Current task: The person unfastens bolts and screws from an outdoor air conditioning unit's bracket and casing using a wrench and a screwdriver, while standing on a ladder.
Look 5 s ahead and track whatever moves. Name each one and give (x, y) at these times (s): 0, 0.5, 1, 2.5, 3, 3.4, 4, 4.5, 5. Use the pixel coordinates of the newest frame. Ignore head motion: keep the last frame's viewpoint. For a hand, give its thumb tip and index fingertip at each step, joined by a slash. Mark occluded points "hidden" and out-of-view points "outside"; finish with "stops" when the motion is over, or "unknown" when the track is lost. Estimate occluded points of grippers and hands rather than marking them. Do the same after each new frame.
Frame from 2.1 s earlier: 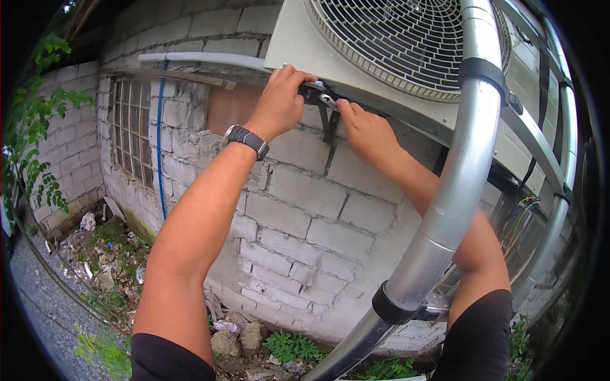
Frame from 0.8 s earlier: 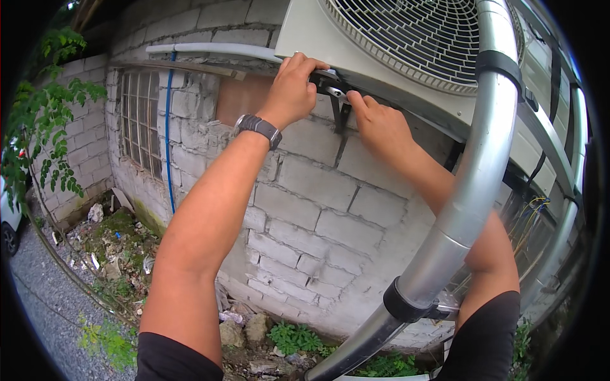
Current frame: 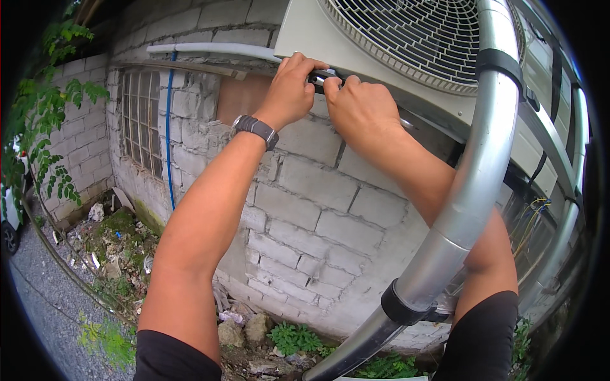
silver adjustable wrench: (351, 96) (339, 92) (335, 89) (341, 92) (336, 88) (340, 95) (338, 91) (334, 88) (314, 81)
left hand: (304, 83)/(326, 67) (305, 83)/(326, 66) (300, 83)/(322, 65) (326, 92)/(326, 67) (325, 90)/(327, 67) (321, 97)/(328, 67) (328, 92)/(327, 66) (301, 89)/(313, 61) (301, 79)/(308, 64)
right hand: (350, 109)/(344, 90) (357, 109)/(345, 91) (345, 103)/(342, 90) (345, 101)/(346, 94) (340, 99)/(345, 92) (348, 110)/(352, 108) (345, 102)/(347, 98) (329, 109)/(332, 102) (309, 81)/(311, 86)

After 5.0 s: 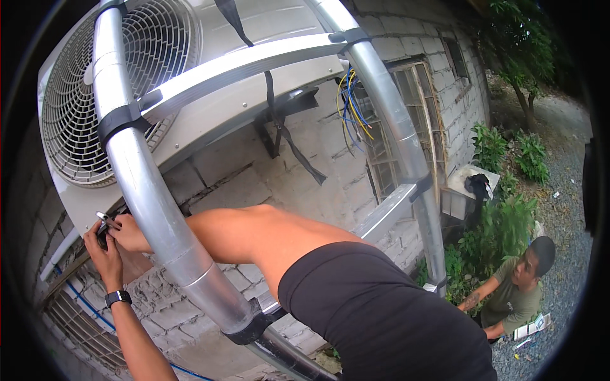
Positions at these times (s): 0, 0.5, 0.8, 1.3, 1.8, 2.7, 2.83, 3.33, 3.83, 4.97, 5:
silver adjustable wrench: (112, 224) (103, 222) (104, 221) (107, 219) (111, 214) (136, 224) (128, 213) (122, 216) (118, 215) hidden hidden
left hand: (105, 235)/(98, 222) (105, 233)/(84, 239) (112, 218)/(113, 214) (108, 224)/(108, 213) (110, 225)/(112, 219) (104, 238)/(88, 220) (111, 236)/(101, 215) (113, 237)/(102, 216) (112, 237)/(103, 216) (106, 227)/(99, 215) (104, 226)/(100, 214)
right hand: (110, 229)/(115, 228) (110, 230)/(114, 222) (113, 227)/(99, 215) (108, 226)/(98, 216) (112, 218)/(102, 215) (140, 232)/(151, 222) (132, 223)/(137, 214) (127, 221)/(125, 214) (124, 218)/(128, 209) (117, 218)/(123, 209) (118, 215)/(125, 205)

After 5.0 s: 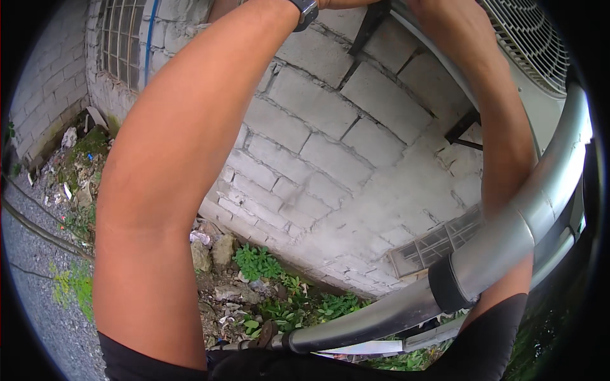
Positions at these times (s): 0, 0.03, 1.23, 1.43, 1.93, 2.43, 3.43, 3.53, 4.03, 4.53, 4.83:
silver adjustable wrench: hidden hidden outside outside (409, 15) (397, 2) outside outside outside outside outside
left hand: outside outside outside outside outside outside (381, 7)/(374, 6) outside outside outside outside
right hand: (416, 1)/(430, 10) (421, 3)/(435, 14) (397, 11)/(406, 8) (390, 7)/(399, 5) (416, 36)/(425, 35) (398, 14)/(402, 10) (419, 3)/outside outside outside stops

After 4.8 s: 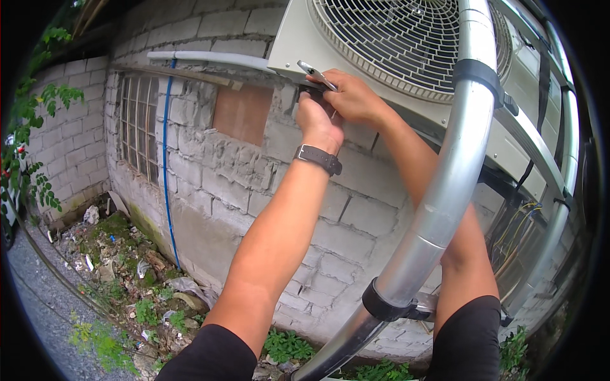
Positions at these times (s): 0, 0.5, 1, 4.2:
left hand: (309, 92)/(321, 84) (309, 89)/(321, 77) (303, 89)/(314, 79) (315, 77)/(321, 69)

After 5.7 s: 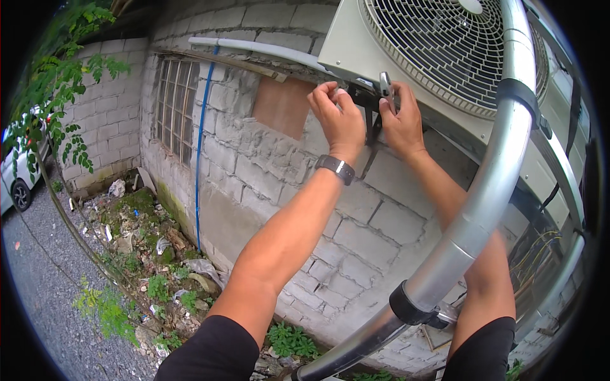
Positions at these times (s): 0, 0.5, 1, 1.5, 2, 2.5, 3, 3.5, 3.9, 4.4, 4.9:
silver adjustable wrench: (388, 94) (374, 105) (372, 103) (377, 102) (369, 101) (371, 94) (375, 101) (372, 97) (372, 100) (371, 107) (383, 104)
left hand: (339, 85)/(339, 85) (360, 73)/(360, 77) (357, 74)/(357, 79) (357, 74)/(359, 77) (356, 72)/(355, 76) (351, 70)/(352, 73) (356, 73)/(358, 76) (357, 72)/(360, 76) (357, 72)/(361, 77) (355, 72)/(359, 78) (346, 81)/(358, 76)
right hand: (382, 100)/(382, 87) (358, 108)/(352, 98) (358, 107)/(353, 98) (361, 109)/(355, 99) (357, 103)/(359, 100) (360, 97)/(358, 96) (359, 102)/(356, 101) (359, 106)/(353, 105) (359, 106)/(353, 106) (354, 103)/(353, 104) (362, 102)/(360, 104)

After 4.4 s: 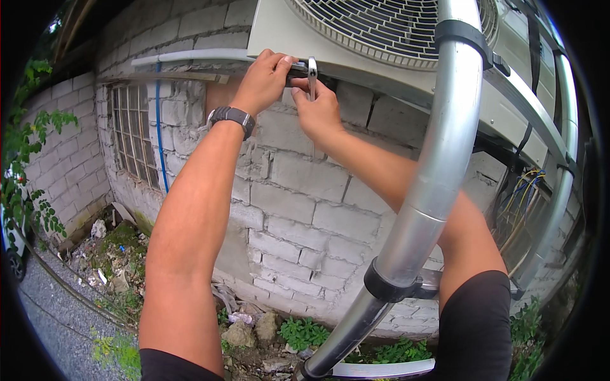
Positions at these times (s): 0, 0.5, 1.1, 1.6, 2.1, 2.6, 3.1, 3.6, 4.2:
silver adjustable wrench: (313, 88) (324, 82) (311, 79) (312, 80) (310, 76) (313, 72) (311, 65) (297, 50) (296, 46)
left hand: (288, 57)/(294, 62) (281, 69)/(293, 60) (275, 78)/(290, 60) (276, 84)/(269, 71) (283, 57)/(289, 60) (262, 71)/(269, 66) (284, 78)/(294, 76) stops
right hand: (294, 88)/(294, 89) (302, 85)/(301, 87) (294, 88)/(293, 87) (294, 85)/(296, 85) (297, 88)/(291, 89) (293, 80)/(295, 85) (307, 76)/(310, 72) (301, 57)/(307, 57) (293, 62)/(300, 59)

